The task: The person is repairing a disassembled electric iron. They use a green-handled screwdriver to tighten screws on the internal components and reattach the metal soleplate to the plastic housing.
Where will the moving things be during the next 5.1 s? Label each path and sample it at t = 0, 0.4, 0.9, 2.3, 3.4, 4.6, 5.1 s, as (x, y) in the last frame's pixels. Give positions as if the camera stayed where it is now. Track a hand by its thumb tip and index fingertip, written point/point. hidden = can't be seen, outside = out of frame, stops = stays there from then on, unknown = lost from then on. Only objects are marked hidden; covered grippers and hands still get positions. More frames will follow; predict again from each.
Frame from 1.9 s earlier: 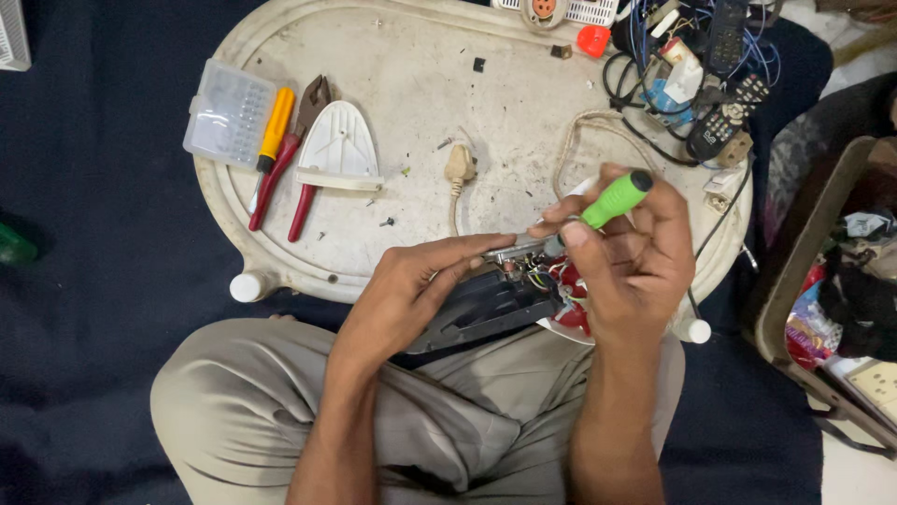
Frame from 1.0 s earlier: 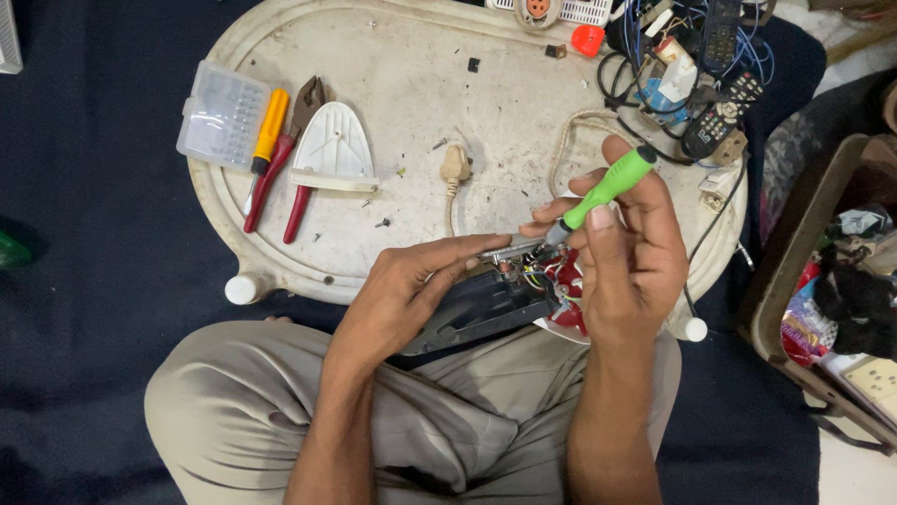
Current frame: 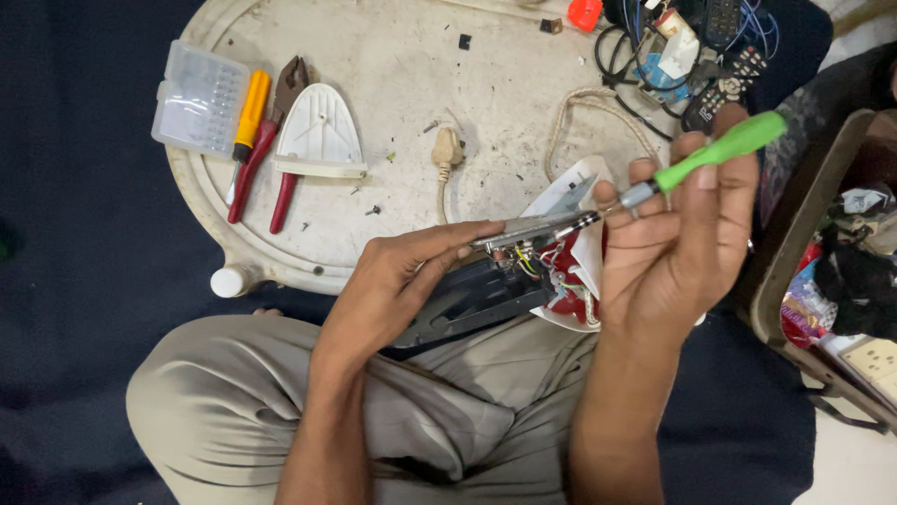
green-handled screwdriver: (670, 178) (719, 216) (601, 276) (589, 260) (586, 262) (588, 259) (555, 262)
metal iron soleplate: (505, 240) (501, 240) (499, 238) (492, 186) (496, 158) stops
dark plastic iron cover plate: (465, 304) (465, 300) (465, 296) (479, 260) (480, 224) (478, 229) (475, 232)
white and red iron housing: (577, 250) (577, 250) (577, 250) (592, 195) (601, 180) (595, 192) (592, 192)
left hand: (459, 255)/(491, 221) (458, 252)/(487, 222) (459, 251)/(485, 220) (466, 251)/(465, 214) (479, 239)/(474, 221) (477, 245)/(468, 227) (480, 245)/(469, 230)
right hand: (707, 176)/(731, 127) (680, 235)/(681, 193) (558, 282)/(569, 238) (554, 244)/(559, 218) (553, 253)/(559, 228) (554, 221)/(552, 213) (528, 247)/(539, 234)

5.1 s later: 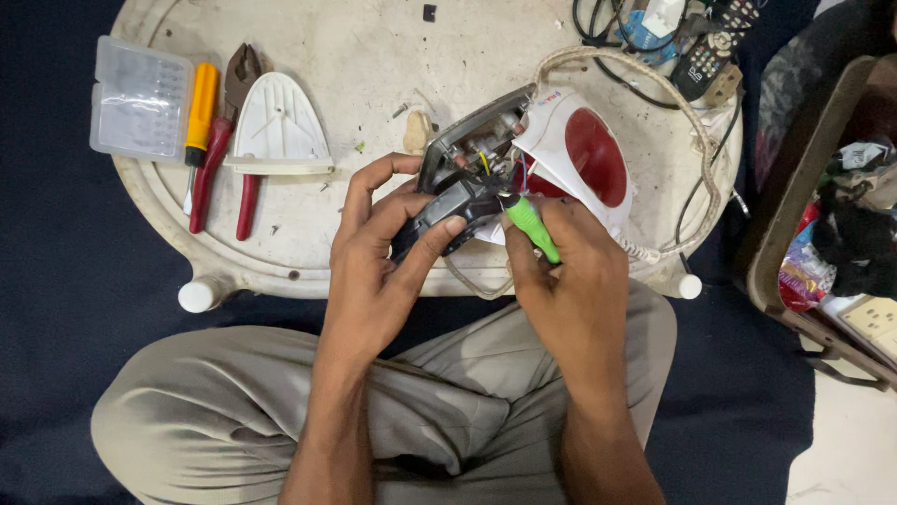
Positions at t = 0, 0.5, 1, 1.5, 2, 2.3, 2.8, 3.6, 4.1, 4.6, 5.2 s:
green-handled screwdriver: (541, 241) (552, 246) (560, 243) (649, 234) (611, 219) (609, 225) (619, 217) (627, 223) (649, 200) (631, 180) (657, 174)
metal iron soleplate: (469, 136) (475, 150) (482, 152) (489, 157) (478, 148) (481, 149) (473, 151) (479, 180) (469, 160) (466, 160) (448, 151)
dark plastic iron cover plate: (451, 213) (456, 230) (467, 232) (467, 237) (468, 234) (473, 236) (462, 237) (475, 263) (473, 233) (462, 238) (447, 237)
white and red iron housing: (577, 161) (580, 169) (583, 168) (579, 179) (576, 166) (579, 160) (578, 160) (575, 165) (564, 167) (556, 175) (575, 135)
left hand: (457, 228)/(445, 211) (470, 245)/(460, 216) (475, 262)/(470, 228) (470, 262)/(471, 235) (481, 258)/(476, 227) (502, 277)/(506, 236) (486, 236)/(475, 245) (514, 301)/(495, 216) (484, 253)/(486, 200) (479, 265)/(475, 207) (468, 254)/(458, 201)
right hand: (510, 226)/(522, 211) (513, 218)/(530, 215) (534, 219)/(534, 190) (597, 212)/(603, 194) (552, 203)/(580, 187) (558, 198)/(586, 186) (558, 199)/(577, 190) (550, 213)/(571, 196) (569, 227)/(605, 169) (573, 182)/(605, 182) (618, 157)/(660, 136)

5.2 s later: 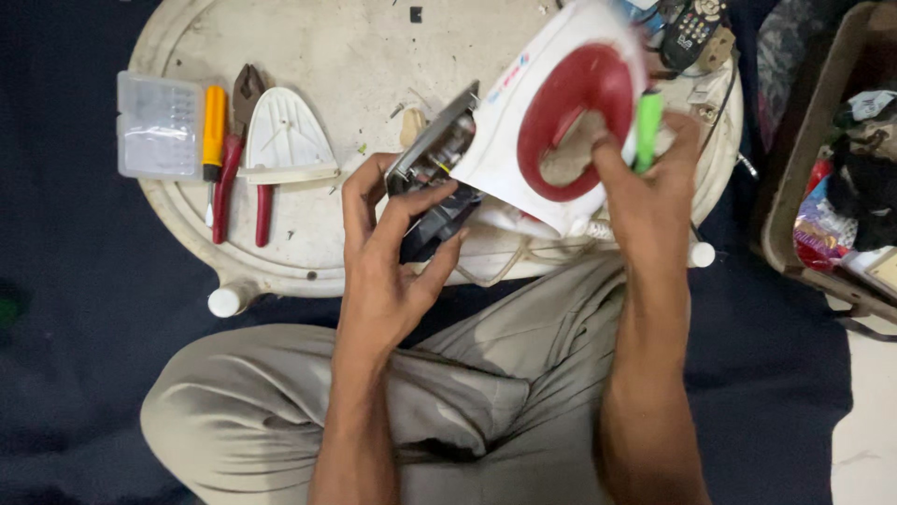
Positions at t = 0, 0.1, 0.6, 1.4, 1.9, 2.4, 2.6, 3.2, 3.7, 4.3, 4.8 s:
green-handled screwdriver: (645, 150) (663, 137) (619, 171) (625, 174) (675, 162) (718, 177) (688, 176) (660, 163) (597, 190) (584, 193) (561, 185)
metal iron soleplate: (432, 143) (417, 142) (396, 134) (366, 119) (362, 114) (439, 134) (426, 136) (458, 151) (463, 161) (447, 169) (434, 159)
dark plastic iron cover plate: (437, 224) (427, 218) (407, 225) (380, 206) (382, 204) (450, 195) (447, 197) (494, 227) (511, 254) (476, 270) (469, 239)
white and red iron housing: (561, 119) (574, 95) (587, 111) (555, 104) (577, 110) (647, 121) (611, 122) (565, 142) (525, 143) stops
left hand: (459, 240)/(444, 189) (449, 230)/(427, 183) (432, 217)/(397, 201) (412, 192)/(387, 179) (407, 190)/(390, 174) (464, 198)/(449, 181) (464, 200)/(445, 176) (511, 227)/(485, 214) (502, 227)/(497, 200) (408, 181)/(416, 187) (471, 200)/(441, 165)
right hand: (604, 137)/(646, 113) (617, 129)/(691, 85) (617, 135)/(737, 113) (596, 135)/(711, 89) (682, 107)/(810, 86) (695, 111)/(783, 75) (678, 118)/(767, 89) (623, 138)/(628, 117) (532, 183)/(545, 132) (525, 179)/(521, 160) (500, 186)/(512, 143)

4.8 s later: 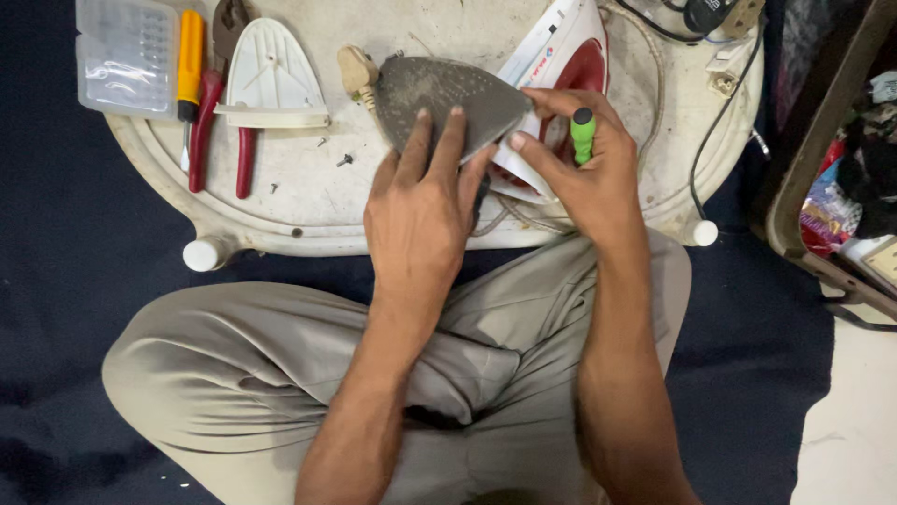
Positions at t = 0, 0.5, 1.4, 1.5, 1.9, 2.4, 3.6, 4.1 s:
green-handled screwdriver: (582, 144) (610, 152) (619, 150) (615, 159) (616, 159) (720, 151) (618, 81) (623, 127)
metal iron soleplate: (446, 108) (455, 75) (509, 110) (506, 118) (471, 77) (463, 99) (468, 112) (467, 114)
dark plastic iron cover plate: (479, 199) (460, 162) (490, 192) (480, 197) (455, 175) (449, 186) (438, 196) (446, 197)
white and red iron housing: (558, 91) (609, 83) (590, 154) (588, 150) (567, 139) (547, 177) stops
left hand: (484, 156)/(453, 114) (450, 139)/(433, 98) (531, 145)/(506, 82) (519, 138)/(501, 94) (462, 119)/(440, 96) (443, 133)/(425, 115) (452, 136)/(430, 115) (461, 141)/(436, 118)
right hand: (515, 143)/(532, 94) (501, 186)/(596, 58) (545, 179)/(611, 108) (536, 183)/(605, 109) (521, 170)/(605, 120) (677, 117)/(651, 104) (574, 88)/(574, 70) (575, 124)/(582, 111)

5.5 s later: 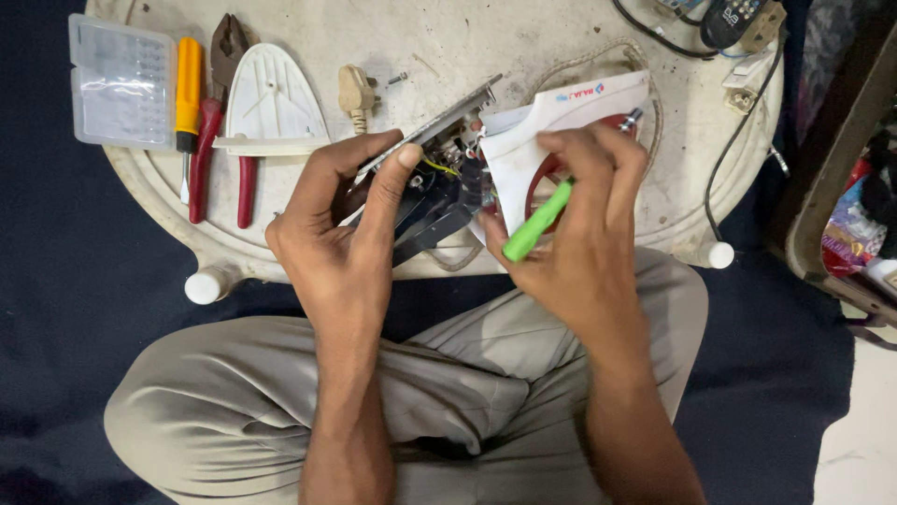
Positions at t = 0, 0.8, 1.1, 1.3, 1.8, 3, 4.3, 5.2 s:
green-handled screwdriver: (558, 201) (625, 179) (635, 175) (625, 173) (631, 174) (598, 208) hidden (774, 224)
metal iron soleplate: (425, 133) (435, 102) (444, 96) (456, 86) (457, 71) (476, 90) (495, 118) (491, 148)
dark plastic iron cover plate: (428, 217) (441, 157) (433, 166) (444, 163) (460, 152) (465, 199) (567, 278) (669, 300)
white and red iron housing: (561, 151) (561, 118) (566, 115) (567, 108) (573, 110) (597, 122) (613, 126) (613, 153)
left hand: (407, 155)/(385, 142) (413, 183)/(427, 143) (409, 193)/(405, 169) (432, 213)/(429, 194) (460, 155)/(436, 82) (470, 138)/(466, 94) (480, 160)/(491, 73) (473, 185)/(486, 93)
right hand: (487, 221)/(554, 145) (577, 140)/(589, 91) (577, 138)/(597, 100) (570, 135)/(590, 101) (575, 145)/(595, 108) (513, 198)/(615, 160) (561, 240)/(674, 149) (634, 275)/(653, 148)

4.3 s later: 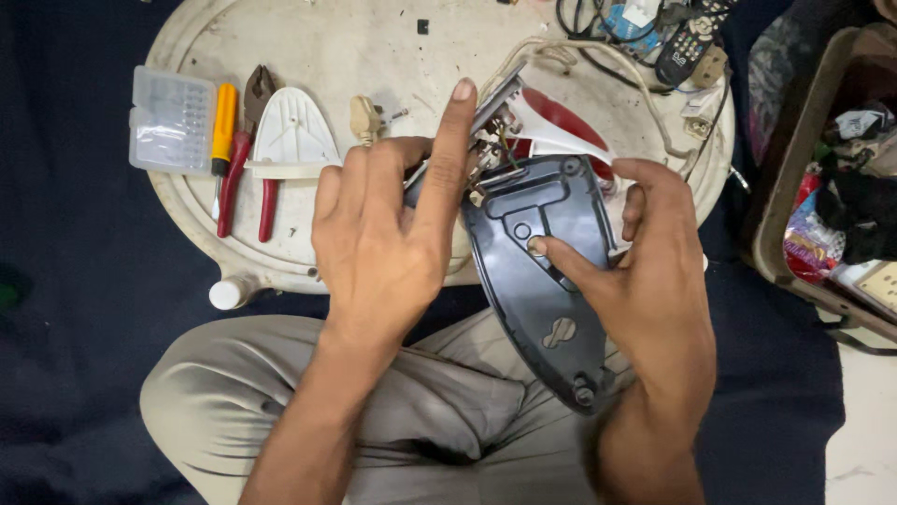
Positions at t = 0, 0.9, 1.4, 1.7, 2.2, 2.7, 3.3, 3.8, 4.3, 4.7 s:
green-handled screwdriver: hidden (702, 213) (691, 214) (684, 215) (672, 217) (594, 201) (585, 204) (566, 227) (566, 236) (557, 239)
metal iron soleplate: (469, 133) (463, 149) (441, 141) (439, 131) (433, 145) (421, 142) (438, 152) stops
dark plastic iron cover plate: (544, 274) (628, 284) (482, 324) (495, 322) (483, 326) (478, 321) (478, 331) (472, 325) (463, 325) (463, 325)
white and red iron housing: (561, 137) (556, 153) (532, 186) (537, 161) (529, 172) stops
left hand: (462, 170)/(462, 98) (453, 181)/(455, 107) (429, 168)/(416, 109) (416, 156)/(397, 109) (399, 146)/(402, 108) (385, 148)/(384, 114) (407, 158)/(407, 124) (406, 159)/(405, 125) (408, 161)/(404, 126) (409, 166)/(399, 131)
right hand: (539, 242)/(621, 160) (599, 267)/(600, 158) (535, 190)/(543, 123) (540, 150)/(533, 118) (656, 171)/(647, 130) (661, 215)/(560, 151) (578, 215)/(585, 163) (569, 243)/(570, 195) (570, 258)/(571, 209) (560, 262)/(567, 220)

